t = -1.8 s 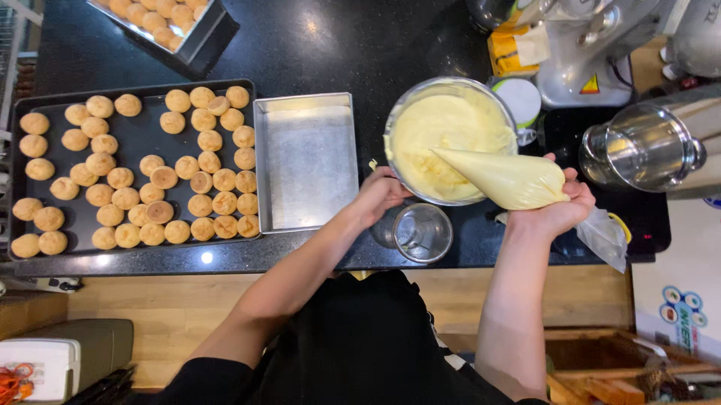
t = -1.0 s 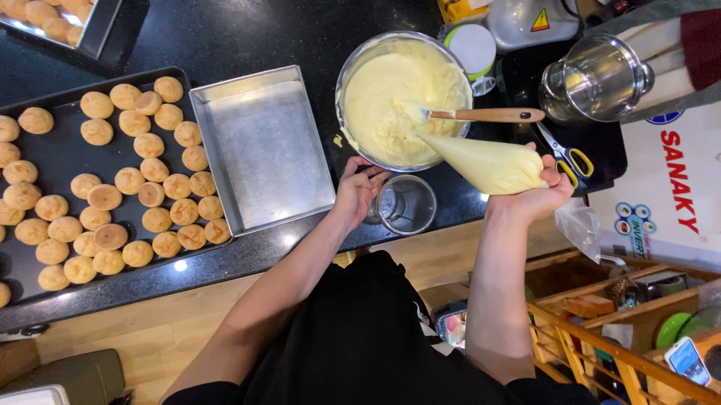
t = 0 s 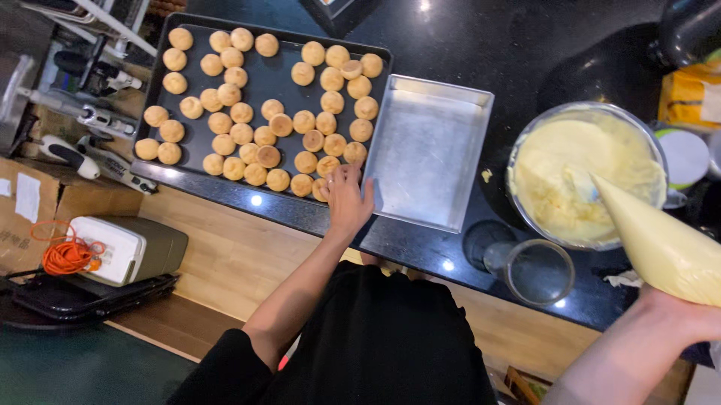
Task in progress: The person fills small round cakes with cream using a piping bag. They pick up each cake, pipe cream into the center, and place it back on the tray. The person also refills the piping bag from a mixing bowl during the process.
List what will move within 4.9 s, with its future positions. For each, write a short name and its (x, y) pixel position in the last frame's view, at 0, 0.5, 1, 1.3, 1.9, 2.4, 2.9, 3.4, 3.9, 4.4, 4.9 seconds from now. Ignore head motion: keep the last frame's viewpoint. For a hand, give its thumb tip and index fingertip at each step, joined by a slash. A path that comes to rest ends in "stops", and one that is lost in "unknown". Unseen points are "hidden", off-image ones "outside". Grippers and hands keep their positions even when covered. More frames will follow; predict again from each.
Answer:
cream-filled piping bag: (667, 247) (657, 234) (646, 238) (638, 245) (633, 245) (615, 231) (624, 227) (627, 226) (625, 226) (622, 224) (624, 231)
small round golden cake: (351, 69) (351, 69) (351, 69) (348, 61) (343, 62) (449, 95) (546, 166) (542, 175) (542, 179) stops
left hand: (367, 182)/(359, 163) (341, 124)/(340, 110) (341, 93)/(330, 79) (347, 62)/(347, 48) (346, 64)/(344, 50) (441, 92)/(446, 85) (534, 167)/(546, 148) (538, 189)/(545, 159) (540, 193)/(545, 162) (540, 193)/(546, 166) (536, 194)/(544, 168)
right hand: outside outside/(717, 254) (713, 273)/(711, 259) (709, 282)/(709, 268) (697, 287)/(713, 276) (690, 260)/(693, 256) outside/(701, 269) outside/(716, 268) outside/(715, 266) outside/(708, 263) outside/(714, 270)

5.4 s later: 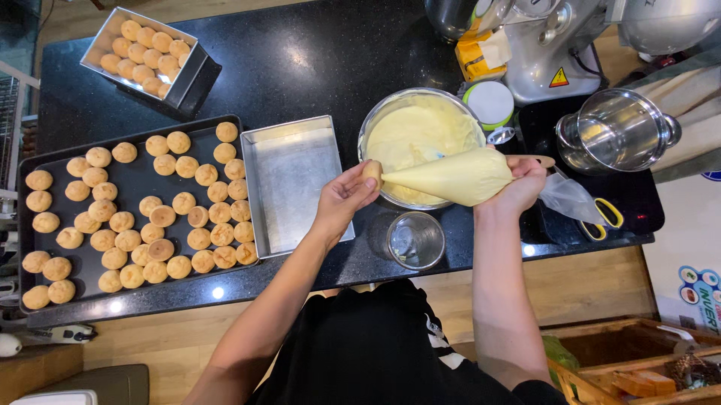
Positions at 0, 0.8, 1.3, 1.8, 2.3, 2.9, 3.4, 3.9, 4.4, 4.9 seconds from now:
cream-filled piping bag: (460, 177) (471, 182) (496, 190) (503, 193) (501, 196) (435, 173) (435, 182) (435, 183) (438, 185) (447, 181)
small round golden cake: (372, 173) (353, 165) (319, 144) (323, 140) stops
small round golden cake: (226, 132) (226, 132) (226, 132) (226, 132) (231, 139) (341, 161) (349, 176) (353, 179) (355, 179) (360, 178)
left hand: (371, 182)/(372, 164) (353, 165)/(353, 160) (329, 142)/(316, 141) (276, 141)/(271, 132) (228, 140)/(222, 135) (331, 164)/(337, 148) (340, 185)/(346, 163) (344, 189)/(350, 166) (346, 187)/(350, 165) (356, 184)/(361, 166)
right hand: (525, 162)/(521, 174) (536, 174)/(530, 189) (569, 193)/(552, 189) (566, 194)/(560, 196) (562, 199)/(557, 196) (498, 159)/(491, 167) (515, 153)/(501, 185) (517, 153)/(501, 184) (517, 153)/(501, 184) (519, 163)/(510, 180)

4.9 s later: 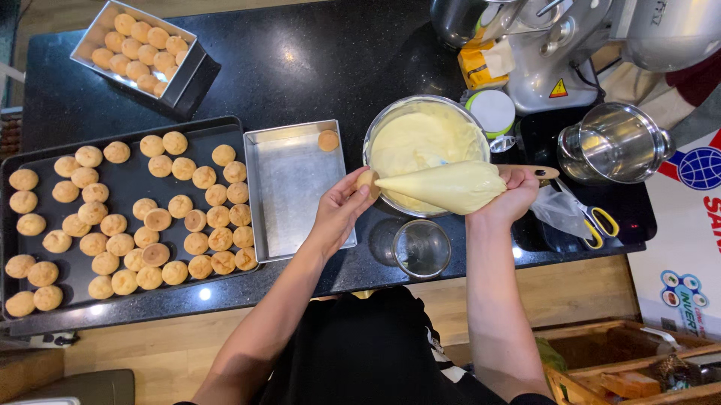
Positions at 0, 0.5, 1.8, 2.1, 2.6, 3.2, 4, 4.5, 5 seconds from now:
cream-filled piping bag: (453, 187) (480, 190) (501, 194) (504, 186) (490, 193) (446, 179) (455, 187) (451, 188) (459, 184)
small round golden cake: (367, 182) (353, 158) (305, 145) stops
small round golden cake: (224, 154) (224, 154) (224, 154) (224, 156) (224, 159) (353, 169) (370, 178) (369, 183) (376, 184)
left hand: (365, 188)/(369, 170) (352, 158)/(351, 149) (302, 148)/(292, 137) (232, 153)/(222, 146) (224, 156)/(217, 149) (342, 169)/(353, 153) (367, 187)/(372, 163) (366, 190)/(370, 167) (374, 187)/(376, 169)
right hand: (524, 171)/(515, 187) (550, 186)/(541, 204) (568, 196)/(557, 207) (557, 186)/(550, 186) (539, 190)/(542, 189) (514, 168)/(506, 178) (537, 152)/(520, 182) (532, 154)/(516, 181) (527, 166)/(517, 183)

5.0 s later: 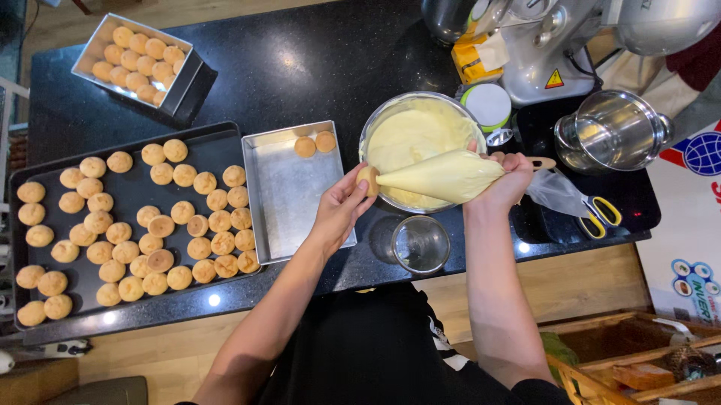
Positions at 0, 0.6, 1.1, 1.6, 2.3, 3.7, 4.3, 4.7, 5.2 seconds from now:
cream-filled piping bag: (451, 177) (467, 173) (492, 193) (503, 175) (463, 174) (445, 187) stops
small round golden cake: (367, 180) (340, 166) (287, 150) stops
small round golden cake: (217, 199) (217, 199) (217, 199) (214, 206) (269, 177) (370, 180) stops
left hand: (363, 182)/(367, 165) (326, 166)/(331, 155) (291, 149)/(282, 141) (210, 196)/(204, 193) (261, 180)/(259, 170) (365, 190)/(368, 169) (365, 191)/(368, 170) stops
right hand: (518, 155)/(508, 172) (535, 162)/(527, 173) (553, 179)/(543, 175) (554, 182)/(557, 176) (518, 169)/(522, 171) (530, 147)/(511, 180) (525, 151)/(506, 181) stops

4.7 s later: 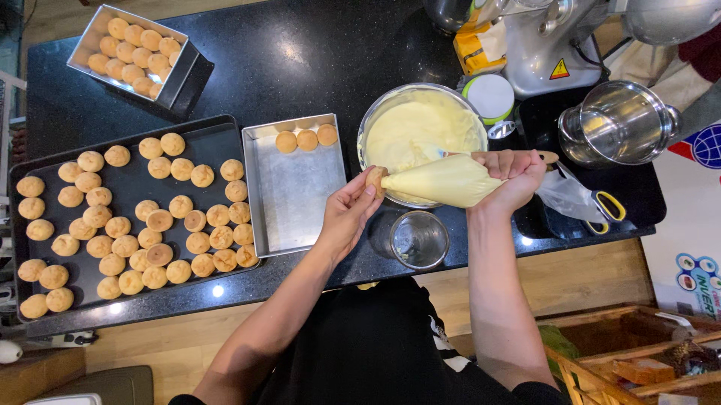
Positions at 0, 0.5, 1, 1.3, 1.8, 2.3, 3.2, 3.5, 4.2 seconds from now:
cream-filled piping bag: (451, 181) (450, 186) (458, 180) (458, 181) (475, 181) (481, 186) (488, 190) (492, 195) (464, 145)
small round golden cake: (376, 179) (374, 179) (378, 178) (375, 181) (354, 168) (355, 163) (279, 160) (264, 151) (259, 143)
left hand: (371, 188)/(376, 168) (369, 186)/(374, 169) (379, 191)/(376, 167) (374, 187)/(378, 173) (351, 170)/(353, 160) (358, 164)/(354, 154) (275, 152)/(278, 157) (270, 157)/(258, 159) (404, 141)/(394, 101)
right hand: (535, 151)/(515, 176) (534, 147)/(517, 177) (533, 157)/(526, 175) (532, 161)/(525, 180) (550, 173)/(540, 191) (554, 177)/(543, 193) (561, 183)/(552, 201) (563, 187)/(556, 206) (478, 116)/(477, 111)

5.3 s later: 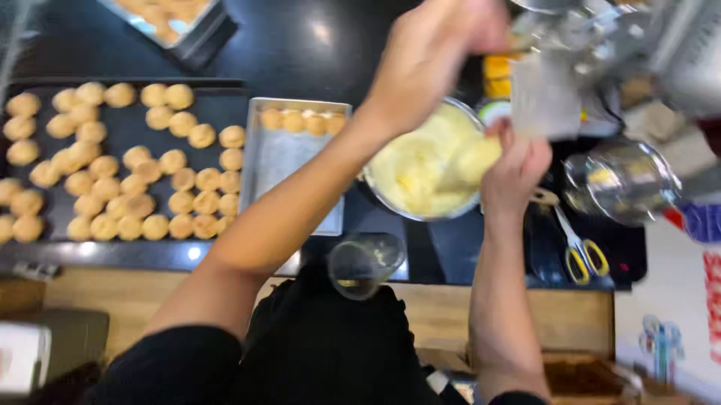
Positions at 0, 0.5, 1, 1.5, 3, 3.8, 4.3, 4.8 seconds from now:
cream-filled piping bag: (475, 158) (489, 147) (501, 181) (517, 222) (497, 209) (541, 189) (495, 135) (504, 97)
tall clear glass: (363, 263) (358, 252) (382, 231) (429, 224) (424, 230) (419, 235) stops
left hand: (477, 3)/(494, 23) (340, 236)/(313, 233) (391, 264)/(383, 259) (424, 264)/(421, 248) (418, 249)/(401, 234) (437, 188)/(430, 178) (552, 74)/(560, 103) (533, 84)/(530, 112)
right hand: (521, 139)/(508, 135) (546, 123)/(524, 129) (578, 190)/(565, 196) (555, 247)/(548, 248) (519, 222)/(509, 224) (613, 187)/(589, 187) (533, 104)/(513, 104) (492, 119)/(504, 100)

